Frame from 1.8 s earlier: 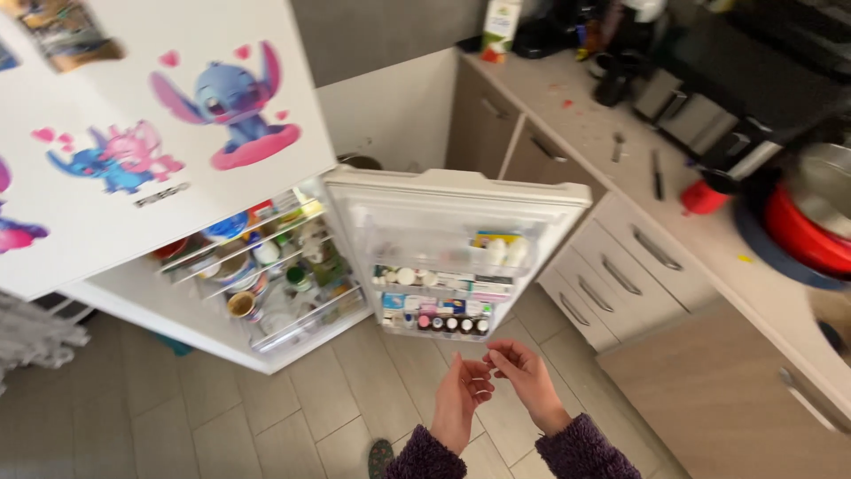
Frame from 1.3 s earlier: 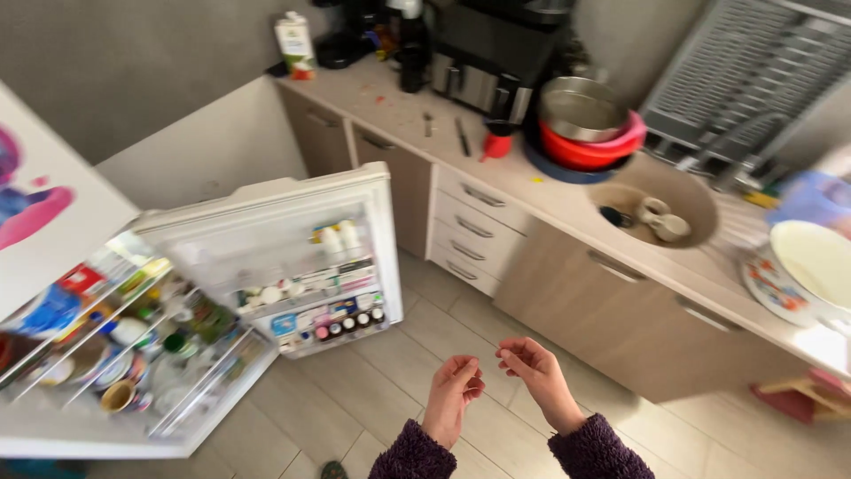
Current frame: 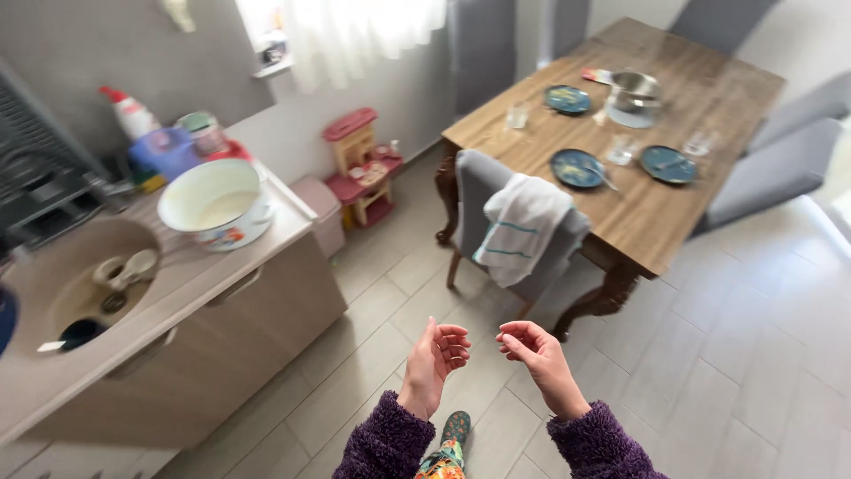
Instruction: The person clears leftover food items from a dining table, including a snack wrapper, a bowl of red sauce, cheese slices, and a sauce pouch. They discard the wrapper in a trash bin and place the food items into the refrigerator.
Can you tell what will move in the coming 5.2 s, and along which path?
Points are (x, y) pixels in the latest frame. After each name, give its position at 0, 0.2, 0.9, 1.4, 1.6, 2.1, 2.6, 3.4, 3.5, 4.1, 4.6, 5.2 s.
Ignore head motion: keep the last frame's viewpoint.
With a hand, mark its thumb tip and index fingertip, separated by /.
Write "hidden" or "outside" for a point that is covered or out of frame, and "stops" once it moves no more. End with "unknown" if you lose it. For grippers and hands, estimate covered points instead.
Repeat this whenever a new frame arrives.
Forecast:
left hand: (432, 319)/(464, 333) (485, 290)/(513, 307) (589, 206)/(603, 220) (641, 202)/(652, 214) (665, 202)/(673, 212) (757, 194)/(767, 203) (768, 186)/(775, 193) (780, 124)/(789, 130) (784, 119)/(792, 125) (797, 92)/(804, 95) (818, 64)/(821, 66) (793, 60)/(796, 61)
right hand: (505, 338)/(501, 332) (555, 319)/(550, 314) (639, 236)/(632, 235) (680, 223)/(673, 221) (712, 216)/(704, 213) (828, 199)/(818, 197) outside/(850, 186) outside outside (841, 84)/(835, 85) (847, 60)/(838, 62) (786, 55)/(780, 56)

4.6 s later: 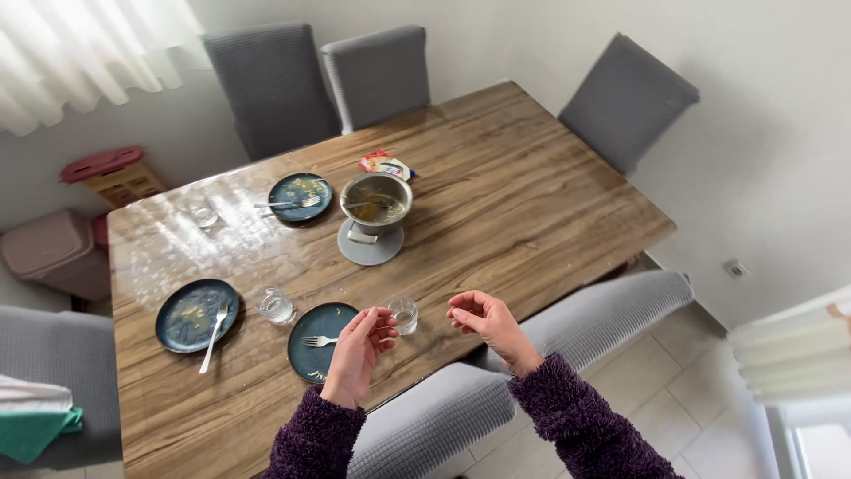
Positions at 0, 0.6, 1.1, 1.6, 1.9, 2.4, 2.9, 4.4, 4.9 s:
Thomy chilli sauce pouch: (386, 165) (386, 165) (386, 165) (386, 165) (385, 170) (389, 168) (430, 147) outside outside
left hand: (376, 310)/(390, 313) (374, 279)/(385, 281) (396, 236)/(403, 235) (400, 199)/(403, 199) (398, 192)/(402, 192) (403, 201)/(407, 200) (420, 188)/(424, 188) outside outside
right hand: (453, 312)/(450, 307) (439, 249)/(438, 246) (432, 189)/(433, 186) (417, 169)/(417, 161) (413, 173)/(408, 166) (414, 171)/(412, 166) (440, 133)/(440, 132) outside outside

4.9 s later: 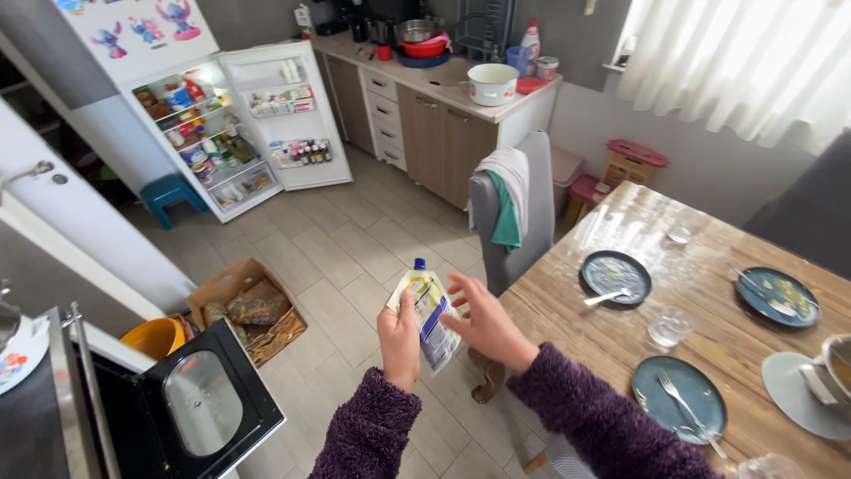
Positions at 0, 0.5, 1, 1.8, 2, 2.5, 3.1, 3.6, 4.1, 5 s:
Thomy chilli sauce pouch: (429, 317) (354, 270) (329, 181) (310, 152) (290, 145) (251, 127) (241, 113) (237, 88) (235, 86) (214, 105)
left hand: (413, 297)/(421, 292) (322, 259)/(330, 250) (325, 159)/(318, 155) (301, 158)/(306, 158) (281, 152)/(285, 152) (243, 133)/(246, 135) (238, 116)/(238, 118) (240, 95)/(236, 97) (226, 93)/(229, 97) (202, 106)/(202, 106)
right hand: (442, 321)/(450, 278) (376, 304)/(375, 276) (358, 207)/(353, 192) (324, 155)/(318, 161) (301, 147)/(297, 154) (256, 131)/(257, 136) (251, 121)/(252, 122) (242, 88)/(244, 91) (240, 88)/(242, 91) (218, 107)/(221, 105)

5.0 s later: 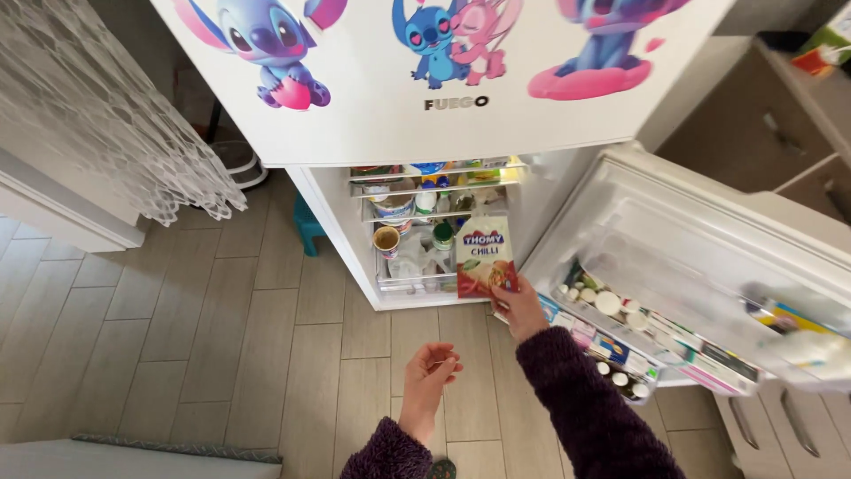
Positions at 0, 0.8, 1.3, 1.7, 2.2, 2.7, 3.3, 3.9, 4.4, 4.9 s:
Thomy chilli sauce pouch: (485, 258) (473, 204) hidden hidden hidden hidden hidden hidden hidden hidden
white lower refrigerator door: (678, 279) (678, 279) (678, 279) (678, 279) (678, 279) (678, 279) (662, 294) (647, 313) (599, 337) (505, 316)
left hand: (452, 358)/(454, 351) (434, 292)/(436, 290) (431, 287)/(432, 286) (434, 291)/(435, 286) (475, 348)/(475, 342) (563, 417)/(565, 413) (631, 433)/(635, 428) outside outside outside/(492, 459)
right hand: (492, 287)/(501, 275) (480, 204)/(484, 199) (469, 192)/(472, 187) (469, 232)/(470, 224) (496, 327)/(496, 320) (731, 335)/(737, 318) outside outside outside/(793, 455) (586, 475)/(549, 460)

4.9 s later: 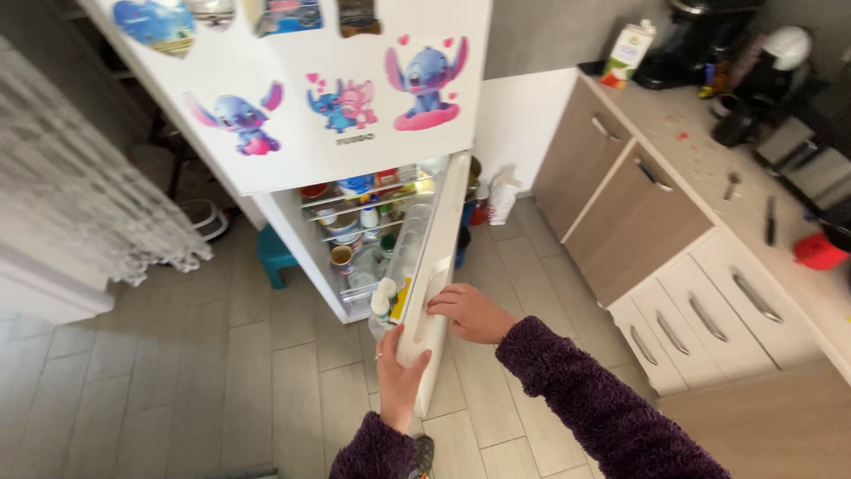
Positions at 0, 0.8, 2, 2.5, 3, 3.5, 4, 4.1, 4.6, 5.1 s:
white lower refrigerator door: (425, 277) (387, 247) (369, 231) (369, 231) (369, 231) (369, 231) hidden hidden hidden hidden
left hand: (427, 352)/(401, 326) (279, 245)/(249, 244) (342, 225)/(350, 218) (477, 232)/(483, 229) (666, 308)/(658, 302) outside outside outside outside unknown
right hand: (448, 316)/(428, 313) (337, 256)/(310, 229) (344, 239)/(319, 216) (425, 255)/(411, 224) (640, 401)/(621, 356) outside outside outside outside outside

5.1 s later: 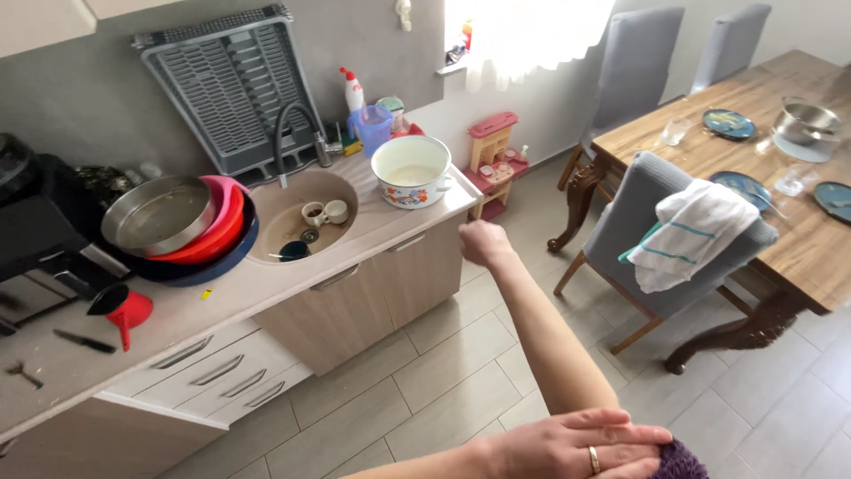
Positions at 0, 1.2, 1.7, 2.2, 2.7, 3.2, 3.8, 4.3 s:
left hand: (619, 459)/(659, 458) (746, 396)/(757, 381) outside outside outside outside outside outside
right hand: (466, 245)/(468, 245) (751, 343)/(741, 338) outside outside outside outside outside outside

